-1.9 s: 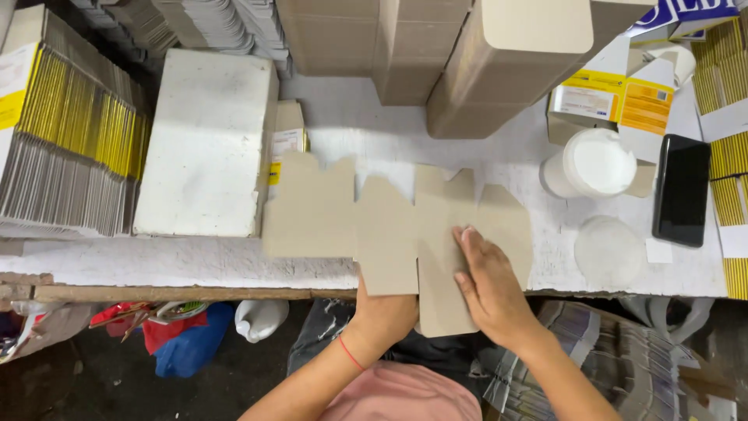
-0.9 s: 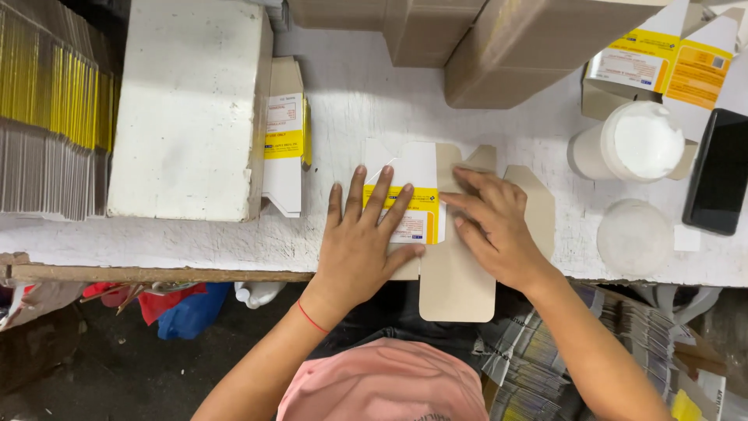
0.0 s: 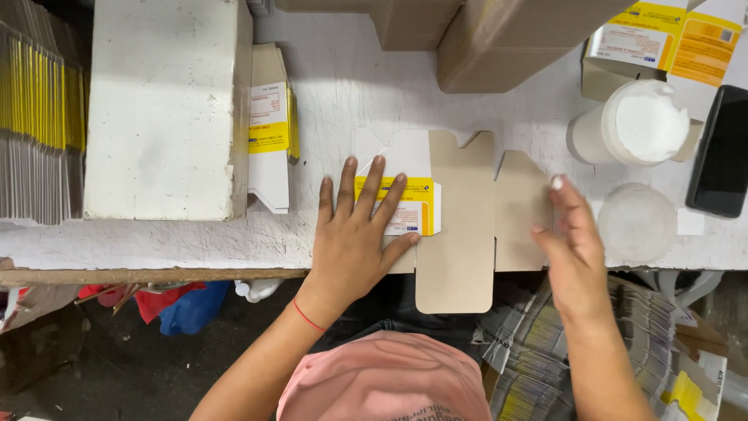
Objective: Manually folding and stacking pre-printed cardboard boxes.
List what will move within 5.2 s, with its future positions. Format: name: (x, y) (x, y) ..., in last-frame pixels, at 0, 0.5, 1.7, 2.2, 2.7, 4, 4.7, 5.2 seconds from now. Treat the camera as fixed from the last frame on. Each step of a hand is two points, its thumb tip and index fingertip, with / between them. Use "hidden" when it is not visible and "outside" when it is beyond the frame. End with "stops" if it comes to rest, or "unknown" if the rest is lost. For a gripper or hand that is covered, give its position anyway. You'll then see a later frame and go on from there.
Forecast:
yellow and white cardboard carton: (444, 216) (449, 215) (427, 219) (427, 219) hidden hidden hidden hidden
yellow and white cardboard carton: hidden hidden outside outside (417, 216) (461, 225) (439, 228) (438, 223)
left hand: (415, 237)/(401, 177) (416, 237)/(400, 178) (435, 247)/(437, 193) (435, 249)/(431, 205) (423, 256)/(423, 224) (424, 252)/(401, 190) stops
right hand: (529, 235)/(548, 183) (563, 216)/(603, 164) (560, 116)/(622, 42) (640, 238)/(617, 208) (471, 248)/(484, 199) (625, 172)/(645, 142) (458, 221)/(441, 202) (482, 272)/(459, 251)

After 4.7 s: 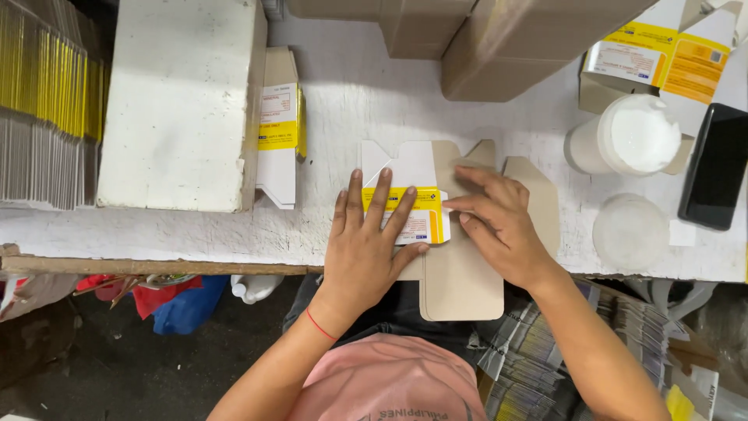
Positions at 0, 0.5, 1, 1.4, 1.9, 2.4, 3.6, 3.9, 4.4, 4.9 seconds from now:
left hand: (426, 247)/(411, 188) (424, 245)/(411, 187) (419, 241)/(410, 187) (420, 241)/(409, 187) (444, 248)/(446, 196) (443, 246)/(441, 194) (423, 243)/(405, 176) stops
right hand: (462, 219)/(445, 201) (484, 270)/(463, 248) (493, 239)/(524, 186) (455, 243)/(479, 194) (502, 192)/(527, 113) unknown

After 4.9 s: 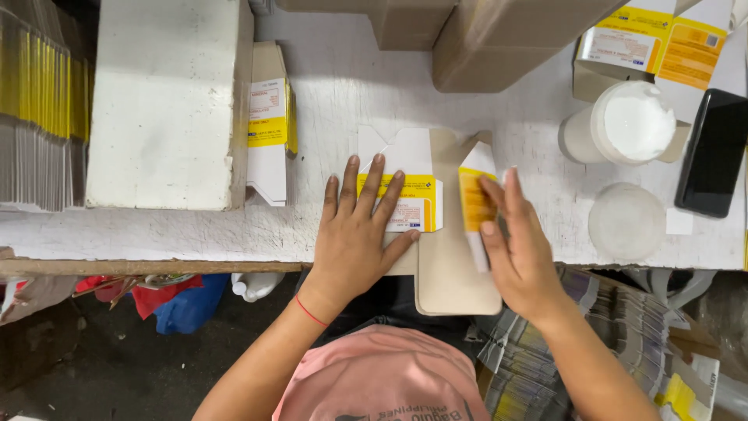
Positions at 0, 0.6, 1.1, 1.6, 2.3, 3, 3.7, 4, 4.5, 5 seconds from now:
yellow and white cardboard carton: hidden hidden outside (433, 159) (462, 222) (458, 219) (446, 219) stops
left hand: (415, 234)/(398, 174) (441, 246)/(438, 186) (443, 250)/(439, 193) (436, 244)/(435, 199) (402, 245)/(395, 170) (407, 230)/(401, 177) (423, 239)/(406, 175) stops
right hand: (487, 235)/(518, 175) (449, 229)/(474, 177) outside (515, 315)/(508, 276) (464, 249)/(483, 196) (603, 160)/(638, 132) (468, 220)/(456, 196) (460, 212)/(445, 199) (473, 259)/(446, 243) (485, 246)/(490, 191)

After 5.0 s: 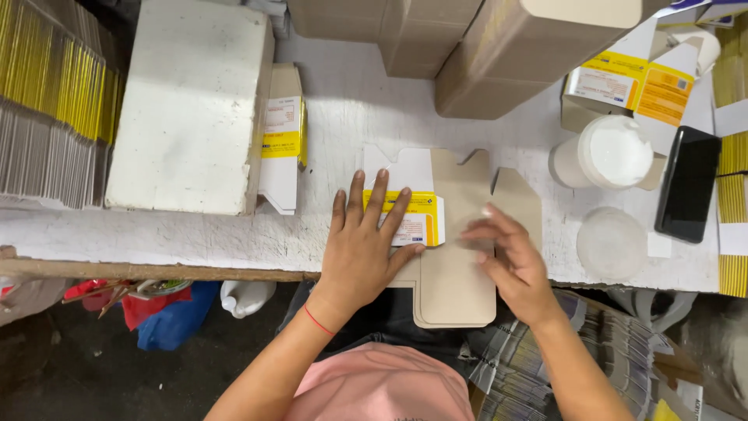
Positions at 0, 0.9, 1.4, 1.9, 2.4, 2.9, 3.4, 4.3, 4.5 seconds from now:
yellow and white cardboard carton: (442, 232) (433, 231) (426, 228) (430, 230) hidden hidden hidden hidden hidden
yellow and white cardboard carton: (582, 12) (582, 12) (582, 12) outside (424, 218) (418, 221) (418, 224) (436, 229) (436, 234)
left hand: (422, 247)/(406, 189) (419, 246)/(406, 189) (441, 253)/(439, 199) (444, 253)/(443, 199) (430, 244)/(437, 199) (396, 251)/(397, 233) (181, 209)/(180, 175) (406, 253)/(399, 207) (409, 251)/(395, 189)
right hand: (480, 259)/(485, 207) (459, 247)/(480, 202) (453, 244)/(480, 191) (578, 19)/outside (482, 343)/(466, 289) (466, 263)/(483, 218) (471, 267)/(494, 222) stops

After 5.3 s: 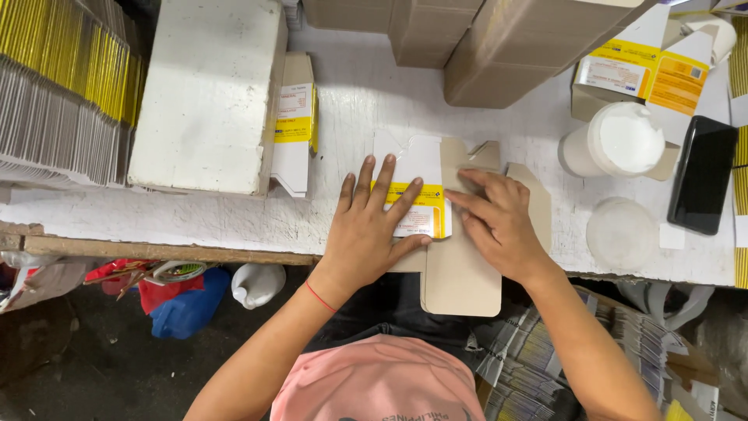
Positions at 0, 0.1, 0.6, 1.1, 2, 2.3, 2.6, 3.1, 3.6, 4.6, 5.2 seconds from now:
yellow and white cardboard carton: outside outside outside outside outside outside outside (428, 219) (454, 224) (470, 224) (461, 220)
left hand: (429, 240)/(419, 178) (429, 239)/(419, 179) (428, 240)/(418, 179) (429, 242)/(419, 179) (450, 248)/(449, 197) (450, 249)/(450, 197) (451, 249)/(451, 197) (437, 252)/(440, 221) (425, 233)/(418, 175) (434, 238)/(426, 179) (432, 236)/(424, 177)
right hand: (466, 219)/(449, 195) (467, 233)/(449, 210) (540, 236)/(572, 189) (464, 241)/(486, 193) (589, 74)/outside outside (720, 14)/(707, 28) (476, 255)/(490, 209) (474, 250)/(507, 199) (592, 173)/(615, 148) (635, 184)/(632, 167)

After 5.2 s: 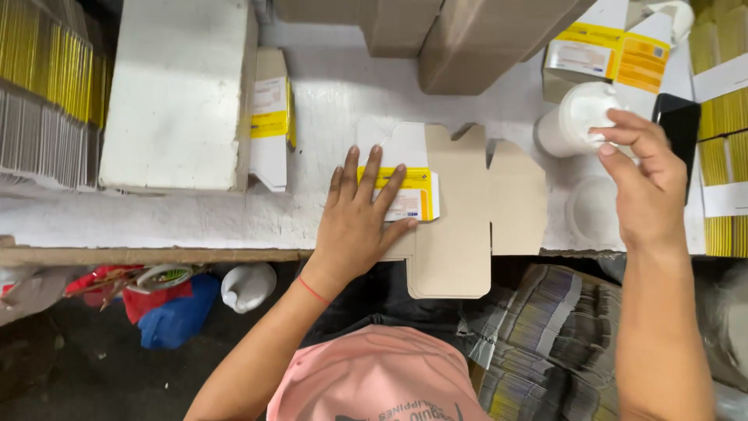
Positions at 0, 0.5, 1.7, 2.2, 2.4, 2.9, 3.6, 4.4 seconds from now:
yellow and white cardboard carton: (438, 203) (429, 205) (424, 207) (423, 206) (426, 205) (426, 205) hidden hidden
yellow and white cardboard carton: hidden hidden hidden hidden hidden hidden (412, 204) (430, 207)
left hand: (413, 223)/(399, 166) (412, 222)/(403, 169) (412, 223)/(401, 170) (444, 238)/(434, 180) (446, 237)/(436, 179) (445, 240)/(434, 182) (431, 234)/(425, 208) (408, 221)/(395, 164)
right hand: (600, 154)/(596, 138) (446, 195)/(432, 180) (458, 218)/(466, 175) (458, 215)/(467, 169) (476, 189)/(497, 125) unknown

